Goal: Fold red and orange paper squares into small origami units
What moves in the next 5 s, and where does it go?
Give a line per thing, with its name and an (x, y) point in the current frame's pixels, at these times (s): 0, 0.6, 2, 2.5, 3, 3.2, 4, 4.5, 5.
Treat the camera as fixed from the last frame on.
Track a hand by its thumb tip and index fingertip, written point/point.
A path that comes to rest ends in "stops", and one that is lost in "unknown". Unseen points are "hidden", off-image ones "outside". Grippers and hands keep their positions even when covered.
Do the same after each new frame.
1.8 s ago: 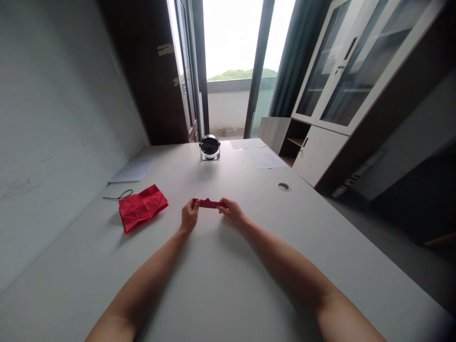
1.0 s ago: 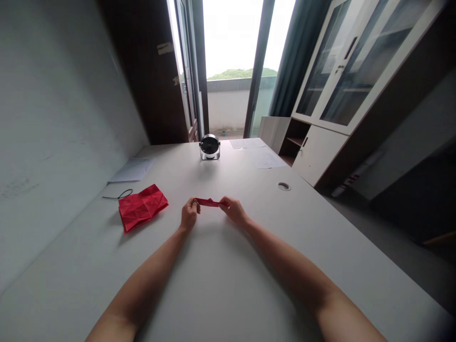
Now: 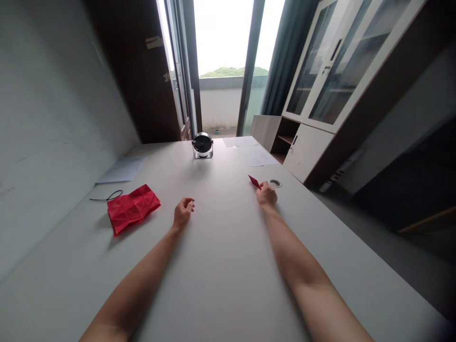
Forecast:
red paper square: (133, 208) (133, 208) (147, 199) (147, 198) (189, 195) (171, 182) (145, 198) stops
orange paper square: hidden hidden hidden hidden (194, 205) (173, 193) (120, 194) (133, 199) (146, 203)
left hand: (193, 202)/(194, 201) (188, 201)/(191, 199) (170, 205)/(167, 193) (161, 196)/(163, 192) (188, 203)/(194, 196) (160, 193)/(161, 185) (157, 199)/(158, 196) (151, 197)/(154, 200) (149, 196)/(151, 202)
right hand: (261, 189)/(261, 187) (258, 188)/(259, 189) (222, 203)/(222, 204) stops

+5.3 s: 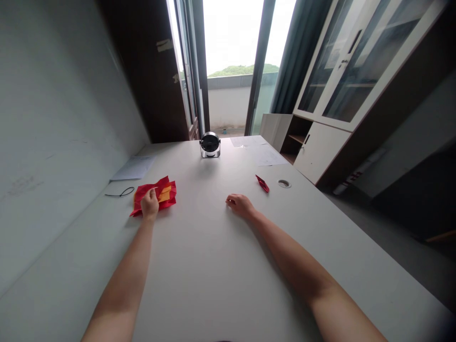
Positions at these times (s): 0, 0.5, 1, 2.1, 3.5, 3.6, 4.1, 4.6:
red paper square: (153, 191) (205, 196) (205, 200) (211, 207) (215, 205) stops
left hand: (155, 190)/(158, 190) (209, 207)/(215, 209) (203, 209)/(204, 201) (200, 208)/(203, 202) (211, 219)/(212, 203) (211, 217)/(212, 203) (212, 213)/(213, 203) (215, 205)/(212, 194)
right hand: (229, 202)/(228, 203) (229, 200)/(228, 202) (217, 206)/(217, 205) (219, 210)/(218, 203) (219, 205)/(218, 194) stops

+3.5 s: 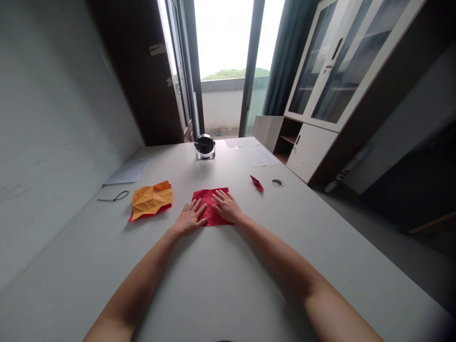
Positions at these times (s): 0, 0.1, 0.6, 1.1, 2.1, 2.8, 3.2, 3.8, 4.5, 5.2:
left hand: (207, 220)/(208, 205) (207, 219)/(208, 205) (209, 215)/(209, 204) (211, 206)/(208, 195) (211, 212)/(209, 200) (202, 205)/(203, 198) (197, 203)/(199, 198) (210, 213)/(208, 200) (200, 205)/(203, 201) (196, 198)/(198, 198)

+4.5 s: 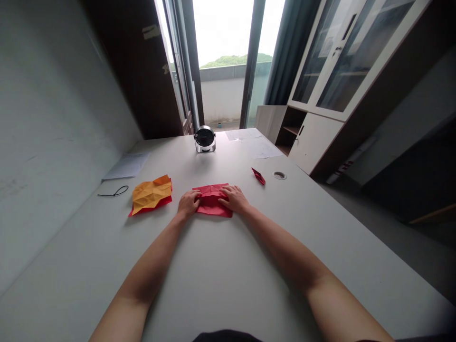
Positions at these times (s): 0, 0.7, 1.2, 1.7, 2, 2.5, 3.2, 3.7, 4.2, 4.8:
left hand: (200, 199)/(204, 195) (196, 192)/(198, 192) (194, 191)/(195, 193) (205, 200)/(207, 191) (209, 204)/(210, 194) (209, 203)/(207, 192) (206, 202)/(208, 192) (206, 202)/(206, 192) (200, 198)/(203, 192) (198, 197)/(195, 182)
right hand: (219, 200)/(219, 191) (224, 195)/(223, 195) (226, 190)/(225, 189) (229, 190)/(226, 189) (222, 194)/(218, 190) (215, 203)/(214, 192) (222, 195)/(220, 187) (221, 198)/(217, 191) (218, 203)/(211, 196) (218, 203)/(211, 197)

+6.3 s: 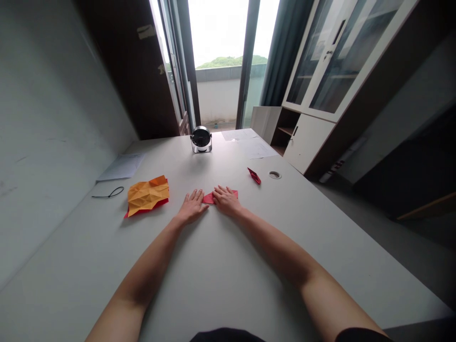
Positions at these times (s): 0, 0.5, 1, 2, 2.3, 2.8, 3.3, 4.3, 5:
red paper square: (212, 198) (215, 196) (213, 198) (215, 206) (212, 201) (210, 196) (206, 200) (209, 210) (203, 201)
left hand: (209, 206)/(206, 193) (207, 203)/(203, 192) (200, 196)/(203, 200) (205, 204)/(206, 202) (204, 198)/(203, 198) (204, 196)/(207, 193) (205, 196)/(205, 191) (209, 199)/(207, 206) (194, 190)/(195, 195)
right hand: (214, 200)/(211, 194) (223, 192)/(222, 187) (218, 200)/(217, 187) (218, 195)/(212, 191) (219, 192)/(216, 187) (220, 187)/(218, 186) (213, 196)/(213, 198) (210, 200)/(210, 204) (219, 188)/(221, 194)

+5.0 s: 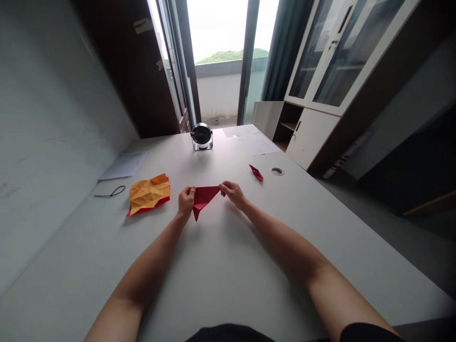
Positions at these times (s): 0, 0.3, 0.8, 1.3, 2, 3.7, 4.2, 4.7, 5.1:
right hand: (220, 185)/(222, 191) (223, 183)/(224, 188) (223, 184)/(222, 186) (222, 187)/(222, 185) (222, 189)/(222, 188) (221, 196)/(222, 194) (220, 195)/(221, 193) (219, 192)/(218, 191) (219, 189)/(218, 190)

